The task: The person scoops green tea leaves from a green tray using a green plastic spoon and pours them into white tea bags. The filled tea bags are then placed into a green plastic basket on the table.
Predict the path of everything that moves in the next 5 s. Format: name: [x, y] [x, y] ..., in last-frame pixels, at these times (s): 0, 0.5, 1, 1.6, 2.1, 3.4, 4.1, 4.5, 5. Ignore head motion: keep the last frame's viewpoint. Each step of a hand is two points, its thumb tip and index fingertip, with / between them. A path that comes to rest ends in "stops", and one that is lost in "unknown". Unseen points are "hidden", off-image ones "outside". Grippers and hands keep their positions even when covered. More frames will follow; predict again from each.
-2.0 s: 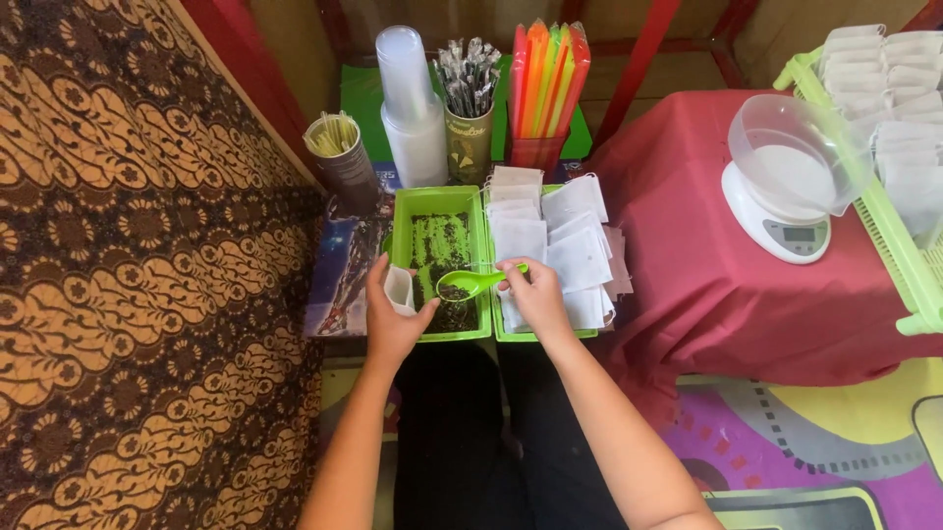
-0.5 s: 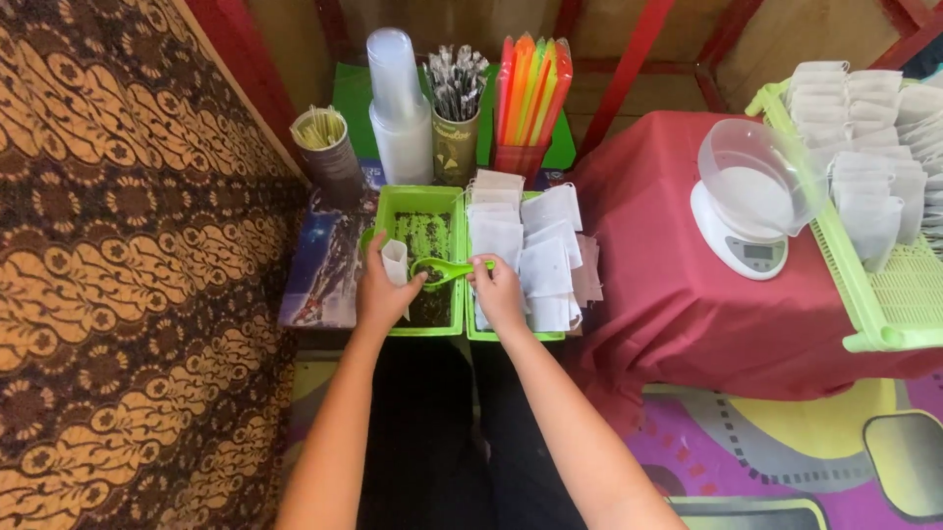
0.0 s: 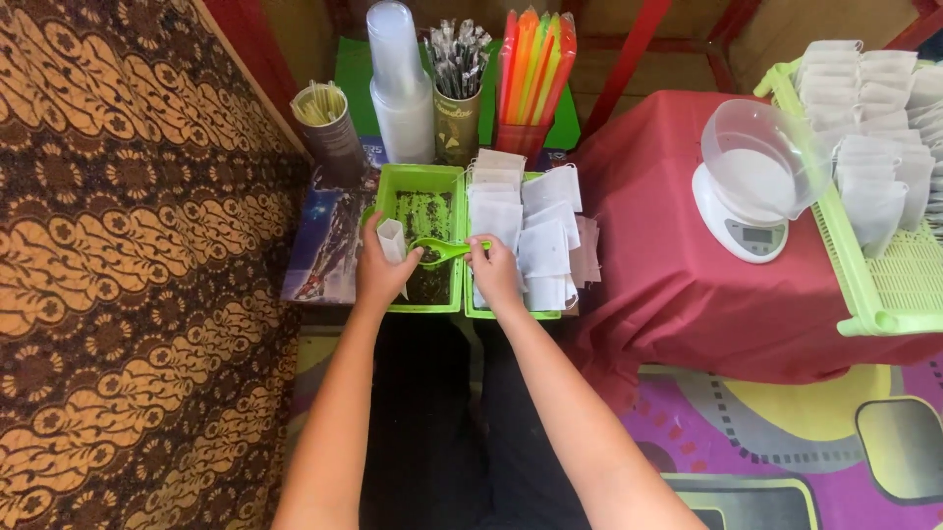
green plastic spoon: [446, 250] [447, 249] [447, 225] [429, 227] [415, 228] [439, 262] [451, 236] [424, 235] [448, 235]
white tea bag: [392, 241] [391, 242] [390, 242] [402, 253] [399, 255] [371, 265] [399, 261] [407, 260] [375, 256]
left hand: [422, 250]/[380, 214] [424, 255]/[379, 215] [428, 260]/[378, 210] [431, 264]/[399, 206] [431, 266]/[395, 209] [409, 273]/[355, 235] [429, 282]/[380, 227] [437, 270]/[392, 209] [411, 268]/[357, 223]
right hand: [474, 242]/[463, 242] [478, 241]/[468, 241] [490, 224]/[476, 219] [451, 216]/[442, 217] [439, 245]/[425, 240] [467, 254]/[458, 251] [491, 229]/[476, 227] [444, 242]/[432, 234] [464, 243]/[456, 234]

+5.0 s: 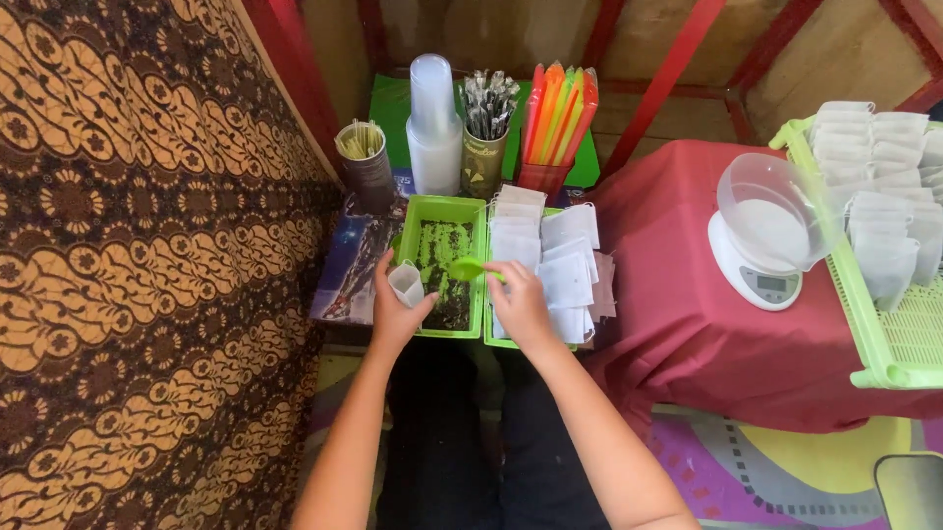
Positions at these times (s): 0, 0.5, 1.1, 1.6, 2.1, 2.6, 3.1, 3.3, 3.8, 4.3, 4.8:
green plastic spoon: [474, 268] [461, 284] [460, 286] [460, 313] [463, 304] [470, 298] [470, 296] [455, 297] [462, 302] [469, 299] [461, 300]
left hand: [437, 297]/[390, 253] [437, 278]/[389, 243] [441, 283]/[397, 246] [444, 286]/[398, 248] [446, 286]/[399, 248] [438, 284]/[395, 246] [437, 288]/[396, 248] [422, 293]/[381, 249] [426, 293]/[386, 248] [431, 289]/[386, 246] [422, 291]/[382, 247]
right hand: [489, 276]/[481, 268] [475, 297]/[468, 289] [467, 308]/[463, 306] [473, 304]/[467, 308] [488, 293]/[480, 292] [502, 279]/[492, 284] [506, 278]/[495, 283] [488, 280]/[479, 283] [499, 284]/[487, 284] [507, 280]/[494, 282] [500, 286]/[487, 288]

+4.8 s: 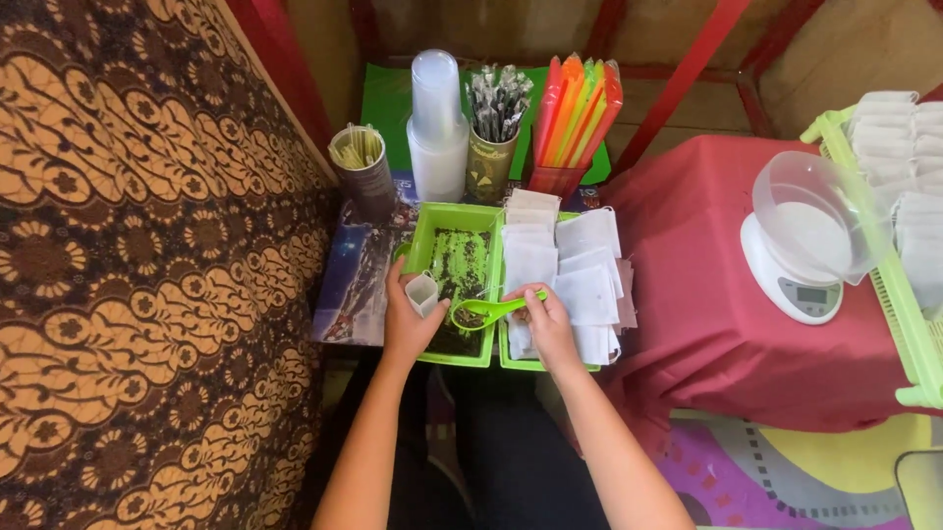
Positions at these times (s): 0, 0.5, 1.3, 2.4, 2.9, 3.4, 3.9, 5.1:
green plastic spoon: [491, 309] [490, 315] [468, 279] [455, 278] [456, 278] [455, 278] [489, 285] [471, 335]
white tea bag: [421, 294] [425, 298] [410, 291] [427, 300] [435, 302] [435, 301] [428, 300] [465, 288]
left hand: [449, 305]/[399, 261] [450, 307]/[403, 264] [438, 304]/[392, 261] [448, 308]/[408, 259] [459, 305]/[413, 258] [458, 302]/[419, 260] [439, 304]/[435, 307] [461, 315]/[439, 277]
right hand: [532, 289]/[518, 293] [533, 294]/[519, 298] [508, 265]/[496, 267] [475, 265]/[466, 264] [477, 264]/[470, 265] [477, 272]/[467, 272] [512, 291]/[508, 290] [464, 296]/[473, 303]

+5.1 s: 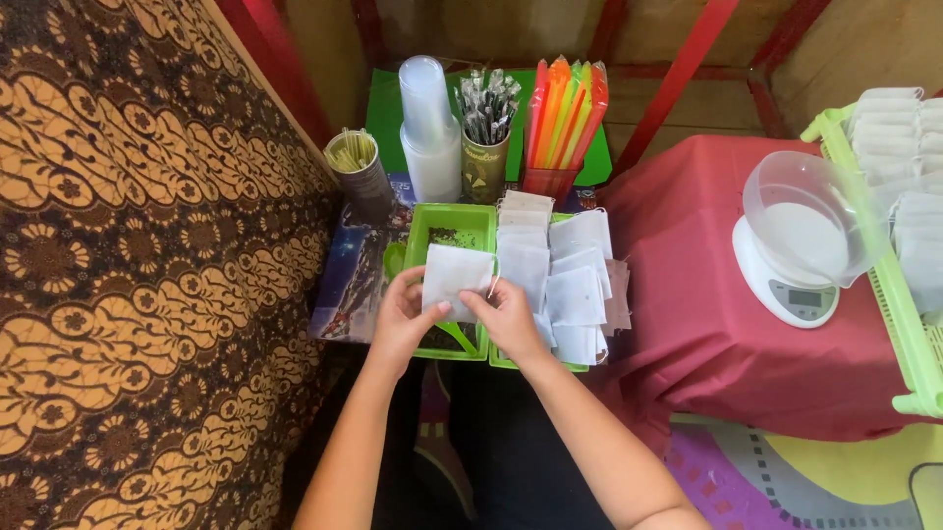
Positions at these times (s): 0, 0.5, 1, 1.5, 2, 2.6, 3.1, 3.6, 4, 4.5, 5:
white tea bag: [457, 281] [459, 295] [463, 304] [465, 309] [489, 299] [589, 253] [916, 144] [831, 159] [832, 168] [832, 168] [806, 173]
left hand: [452, 307]/[432, 271] [443, 303]/[435, 285] [461, 320]/[450, 285] [458, 305]/[457, 290] [474, 302]/[467, 290] [498, 284]/[493, 267] [488, 301]/[485, 291] [491, 306]/[489, 297] [490, 308]/[488, 299] stops
right hand: [455, 289]/[464, 296] [462, 300]/[468, 278] [463, 307]/[463, 299] [470, 305]/[477, 301] [501, 300]/[505, 298] [595, 261]/[597, 250] [915, 163]/outside [841, 176]/[881, 113] [902, 168]/[932, 127] [921, 159]/[919, 139] [851, 181]/[845, 173]

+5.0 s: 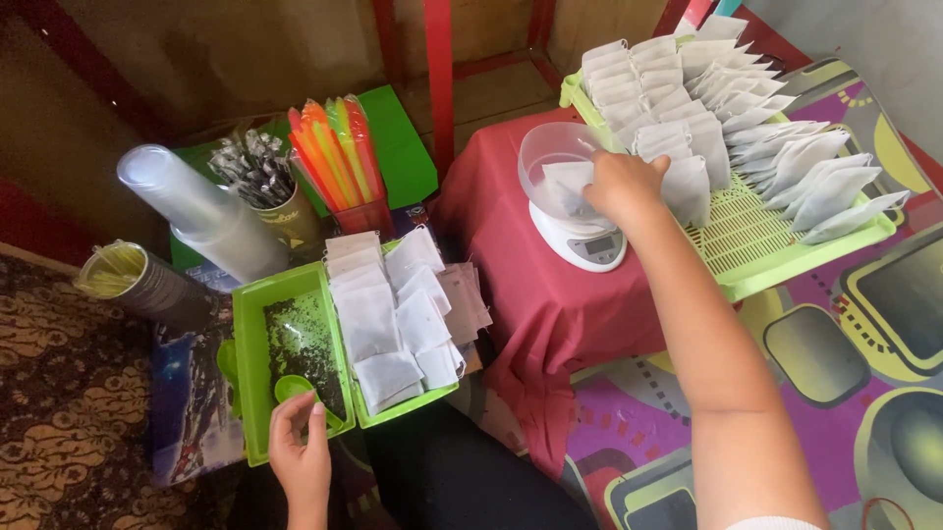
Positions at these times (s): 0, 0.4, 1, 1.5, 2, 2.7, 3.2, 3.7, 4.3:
white tea bag: [569, 187] [563, 158] [371, 359] [356, 333] [332, 355] stops
white tea bag: hidden hidden hidden hidden hidden hidden [471, 281] [477, 279] [458, 265]
left hand: [317, 407]/[315, 396] [305, 418]/[303, 406] [379, 362]/[343, 323] [357, 334]/[334, 295] [309, 420]/[275, 401] [307, 428]/[255, 408] [311, 427]/[253, 409] [307, 435]/[260, 417] [318, 434]/[270, 412]
right hand: [601, 188]/[598, 180] [595, 165]/[591, 128] [409, 350]/[405, 319] [382, 387]/[382, 359] [373, 411]/[375, 364] [477, 326]/[471, 313] [472, 307]/[474, 290] [481, 301]/[474, 275] [473, 309]/[456, 274]

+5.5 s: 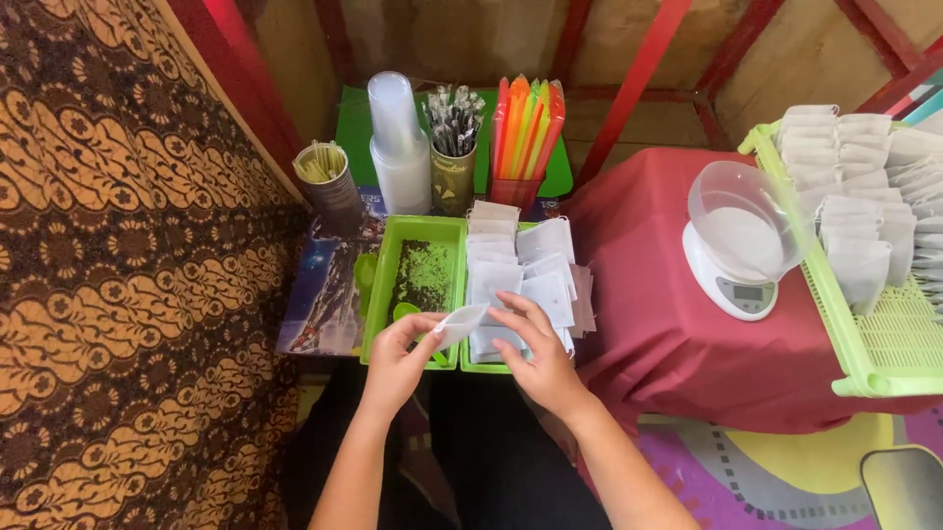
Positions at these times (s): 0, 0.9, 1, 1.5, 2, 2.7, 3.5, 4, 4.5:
green plastic spoon: [408, 315] [408, 315] [408, 315] [408, 315] [408, 315] [408, 315] [408, 315] [412, 311] [407, 235]
white tea bag: [461, 324] [460, 338] [461, 325] [451, 354] [454, 367] [442, 364] [354, 328] [369, 332] [370, 339]
left hand: [445, 333]/[447, 333] [436, 353]/[423, 316] [438, 358]/[407, 305] [469, 369]/[444, 319] [472, 368]/[466, 347] [466, 366]/[456, 335] [385, 324]/[334, 303] [374, 328]/[340, 311] [374, 333]/[343, 306]
right hand: [494, 343]/[486, 310] [480, 331]/[499, 358] [480, 329]/[499, 352] [467, 351]/[465, 365] [464, 363]/[484, 375] [453, 364]/[462, 366] [435, 365]/[451, 355] [435, 321]/[431, 309] [420, 257]/[413, 251]

